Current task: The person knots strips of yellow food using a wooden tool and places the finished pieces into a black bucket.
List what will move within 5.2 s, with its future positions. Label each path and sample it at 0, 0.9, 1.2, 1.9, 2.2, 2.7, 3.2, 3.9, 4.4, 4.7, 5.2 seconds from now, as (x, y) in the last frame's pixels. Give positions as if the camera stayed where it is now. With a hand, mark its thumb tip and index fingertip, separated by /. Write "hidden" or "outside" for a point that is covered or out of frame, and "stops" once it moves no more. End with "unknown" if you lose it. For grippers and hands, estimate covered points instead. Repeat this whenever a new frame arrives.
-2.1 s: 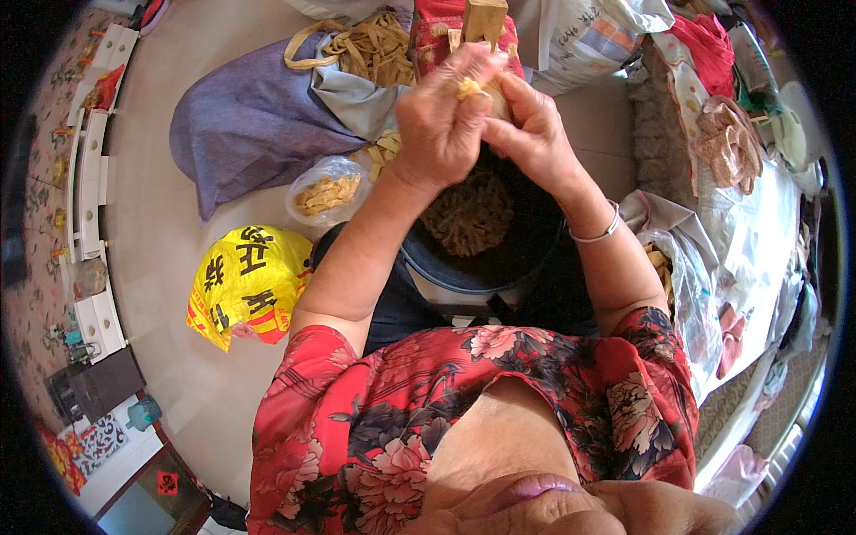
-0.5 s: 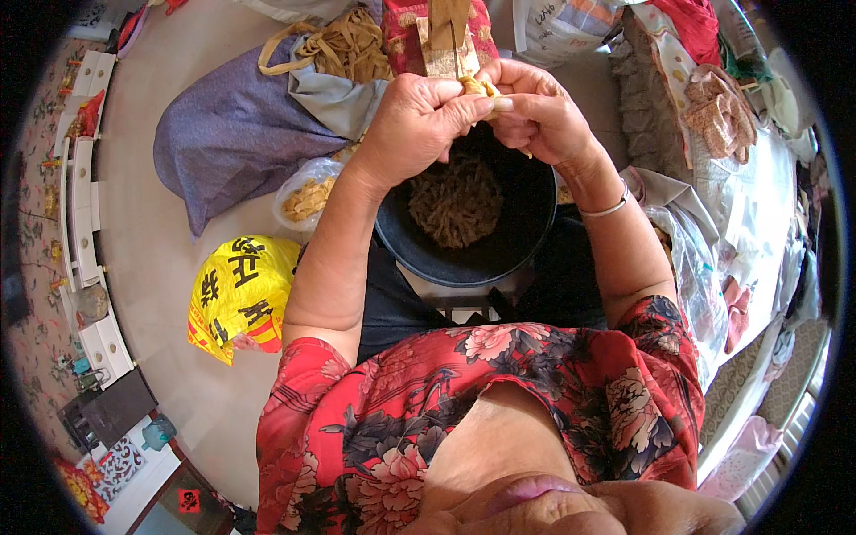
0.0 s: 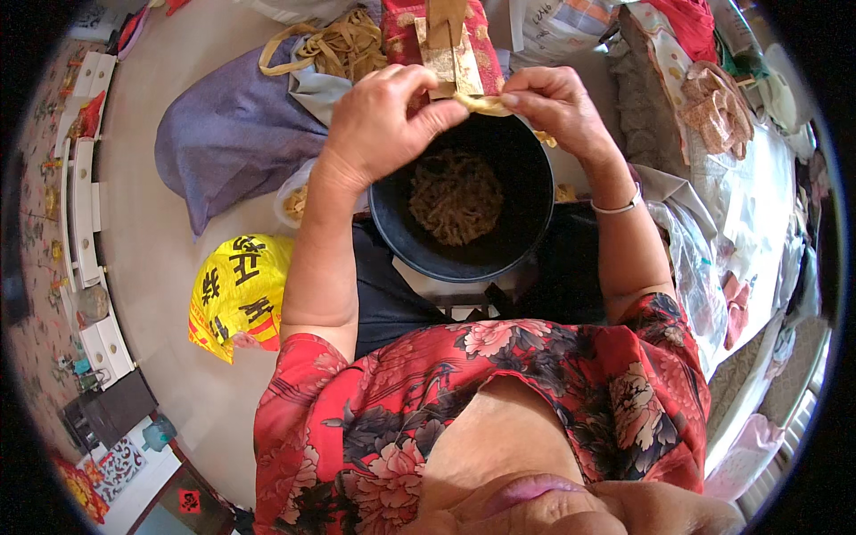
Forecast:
long yellow tofu skin strip: (487, 104) (471, 42) (451, 90) (454, 73) (465, 81) (461, 96) (480, 93) (485, 96) (480, 124) (460, 63) (454, 79)
left hand: (456, 101)/(431, 94) (444, 93)/(421, 92) (414, 47)/(450, 63) (473, 73)/(481, 49) (439, 87)/(443, 81) (445, 90)/(451, 96) (479, 104)/(466, 93) (438, 104)/(418, 135) (463, 144)/(453, 152) (445, 71)/(434, 69) (471, 89)/(462, 88)
right hand: (503, 100)/(500, 102) (478, 43)/(490, 47) (447, 65)/(446, 102) (451, 95)/(454, 87) (477, 65)/(478, 96) (469, 105)/(462, 98) (493, 82)/(475, 96) (520, 90)/(518, 102) (497, 116)/(500, 118) (480, 59)/(481, 62) (464, 67)/(471, 92)

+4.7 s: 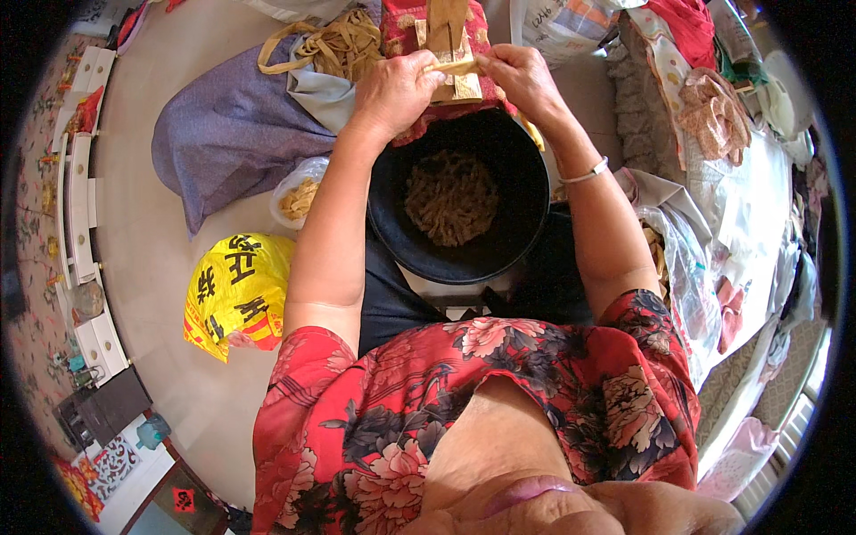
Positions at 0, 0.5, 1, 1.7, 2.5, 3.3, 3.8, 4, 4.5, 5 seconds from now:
long yellow tofu skin strip: (459, 67) (453, 83) (420, 90) (473, 120) (466, 91) (477, 116) (451, 45) (450, 48) (426, 79) (445, 79)
left hand: (443, 75)/(432, 72) (470, 93)/(460, 92) (310, 35)/(348, 32) (451, 95)/(453, 94) (474, 108)/(462, 102) (469, 130)/(452, 126) (434, 45)/(425, 40) (436, 58)/(426, 57) (393, 44)/(425, 52) (442, 73)/(450, 40)
right hand: (479, 63)/(479, 66) (463, 71)/(469, 96) (461, 91)/(446, 110) (473, 97)/(475, 116) (486, 87)/(477, 91) (484, 107)/(485, 109) (464, 39)/(468, 40) (467, 45)/(475, 46) (442, 73)/(442, 105) (456, 89)/(437, 93)

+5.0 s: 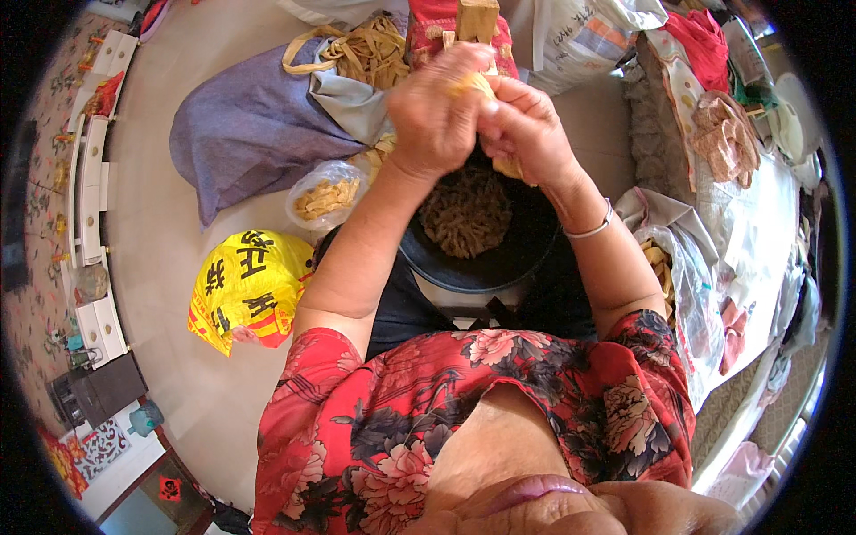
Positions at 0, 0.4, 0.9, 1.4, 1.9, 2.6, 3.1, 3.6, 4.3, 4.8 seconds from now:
long yellow tofu skin strip: (476, 88) (496, 89) (489, 111) (491, 107) (504, 113) (482, 83) (492, 116) (443, 110) (495, 84) (484, 116)
left hand: (477, 82)/(484, 52) (467, 99)/(477, 87) (470, 104)/(473, 110) (497, 134)/(482, 115) (466, 114)/(445, 140) (468, 89)/(454, 84) (491, 89)/(496, 116) (338, 34)/(377, 55) (473, 102)/(481, 91) (467, 102)/(470, 105)
right hand: (485, 99)/(467, 101) (498, 91)/(485, 105) (485, 116)/(486, 111) (500, 103)/(490, 108) (530, 108)/(527, 114) (497, 82)/(499, 85) (483, 87)/(480, 112) (466, 114)/(458, 140) (497, 93)/(488, 113) (492, 121)/(487, 115)

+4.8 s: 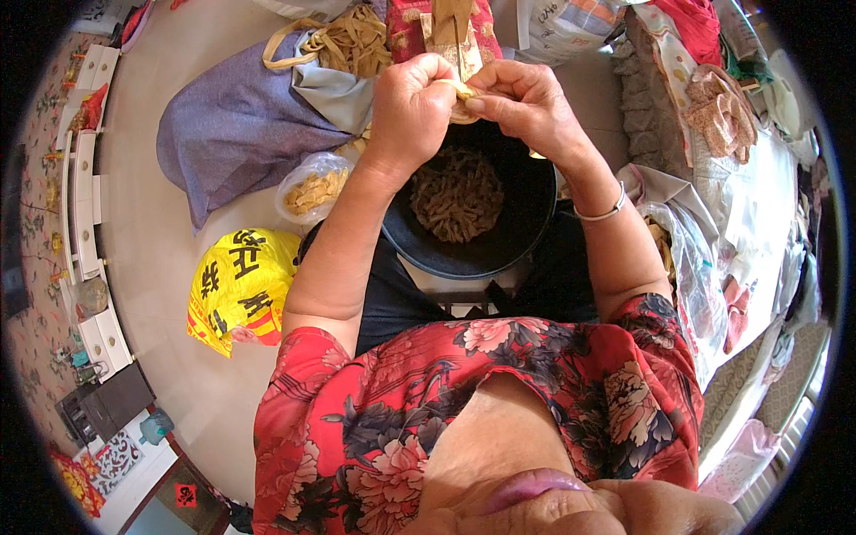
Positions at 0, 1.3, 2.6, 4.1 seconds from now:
long yellow tofu skin strip: (464, 96) (477, 101) (426, 78) (479, 90)
left hand: (446, 83)/(449, 87) (462, 114)/(452, 106) (356, 29)/(375, 28) (470, 83)/(456, 74)
right hand: (472, 101)/(467, 95) (491, 92)/(496, 95) (453, 77)/(436, 95) (493, 74)/(480, 78)

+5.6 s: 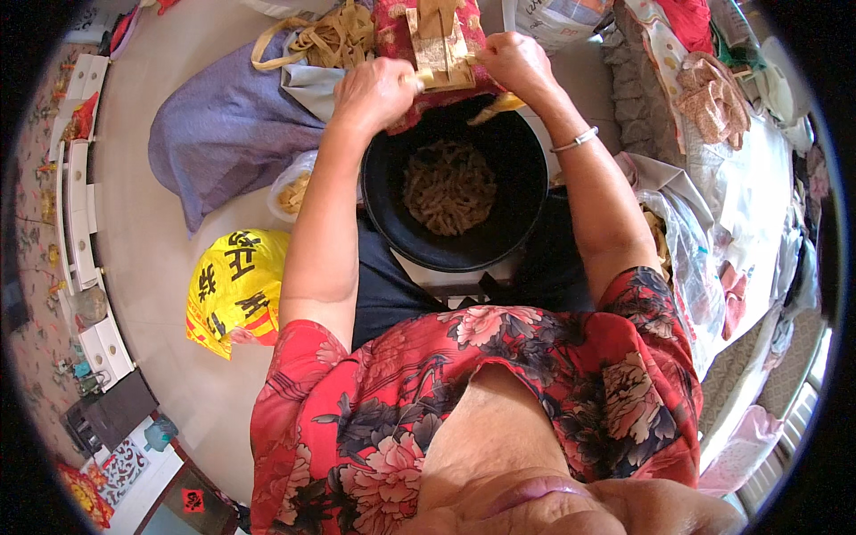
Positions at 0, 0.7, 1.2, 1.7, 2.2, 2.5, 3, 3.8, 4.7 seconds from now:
long yellow tofu skin strip: (500, 104) (408, 80) (453, 51) (447, 93) (451, 75) (450, 73) (519, 144) (481, 74) (417, 81)
left hand: (435, 85)/(417, 83) (299, 33)/(341, 30) (438, 77)/(446, 63) (422, 80)/(426, 86) (452, 87)/(435, 82) (391, 65)/(369, 108) (458, 105)/(452, 76) (477, 107)/(462, 124) (331, 31)/(356, 35)
right hand: (468, 54)/(479, 57) (440, 73)/(426, 99) (445, 66)/(441, 78) (451, 91)/(448, 93) (469, 73)/(451, 69) (500, 65)/(484, 67) (475, 76)/(480, 86) (491, 41)/(476, 49) (446, 81)/(433, 105)

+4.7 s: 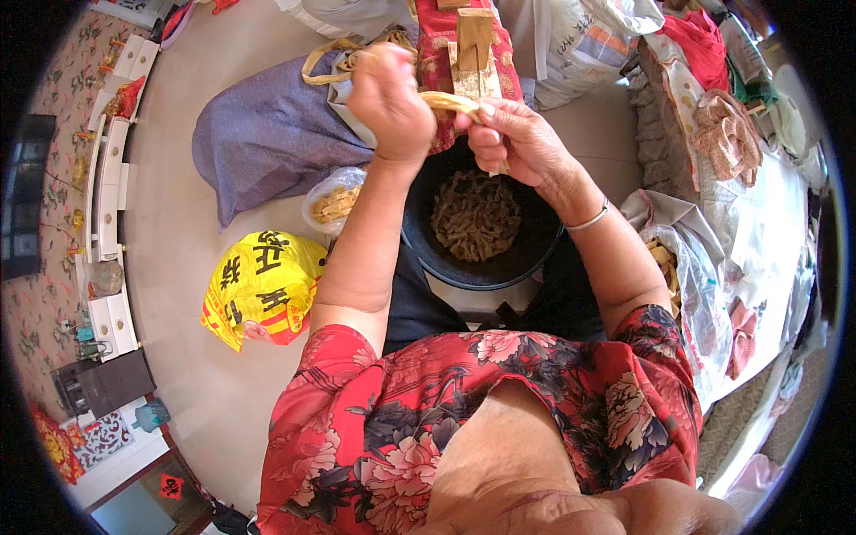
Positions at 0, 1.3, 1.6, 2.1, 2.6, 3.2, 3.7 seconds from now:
long yellow tofu skin strip: (452, 103) (486, 115) (480, 112) (491, 113) (486, 141) (475, 67) (500, 82)
left hand: (385, 52)/(405, 59) (471, 111)/(467, 112) (486, 128)/(468, 118) (448, 111)/(427, 152) (473, 154)/(458, 159) (460, 70)/(454, 65) (449, 58)/(461, 85)
right hand: (477, 105)/(464, 126) (505, 111)/(496, 120) (496, 100)/(493, 117) (521, 114)/(518, 115) (502, 136)/(503, 136) (496, 64)/(498, 61) (529, 53)/(490, 68)

